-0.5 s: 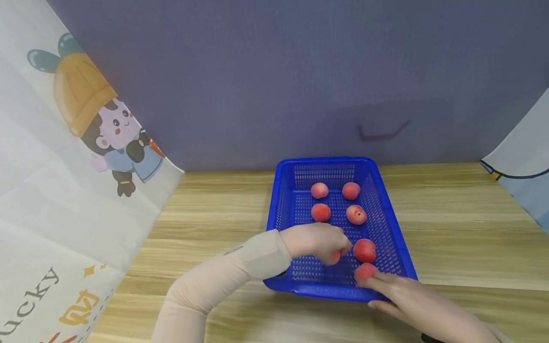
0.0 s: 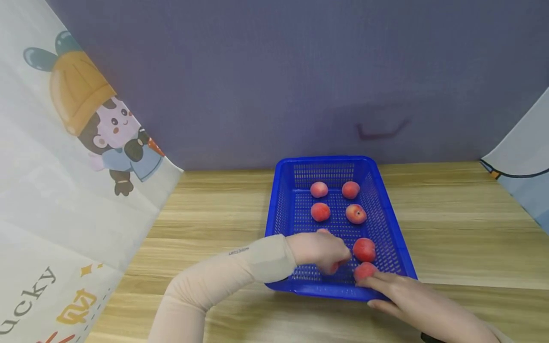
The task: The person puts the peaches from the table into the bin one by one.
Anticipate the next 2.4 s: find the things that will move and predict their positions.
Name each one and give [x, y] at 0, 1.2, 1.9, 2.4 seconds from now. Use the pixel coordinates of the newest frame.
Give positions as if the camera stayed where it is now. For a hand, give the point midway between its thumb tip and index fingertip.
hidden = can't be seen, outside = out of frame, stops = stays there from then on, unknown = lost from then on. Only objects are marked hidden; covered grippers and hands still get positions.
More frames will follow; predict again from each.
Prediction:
pinkish-red peach: [329, 265] [325, 273] stops
left hand: [335, 268] [332, 278] stops

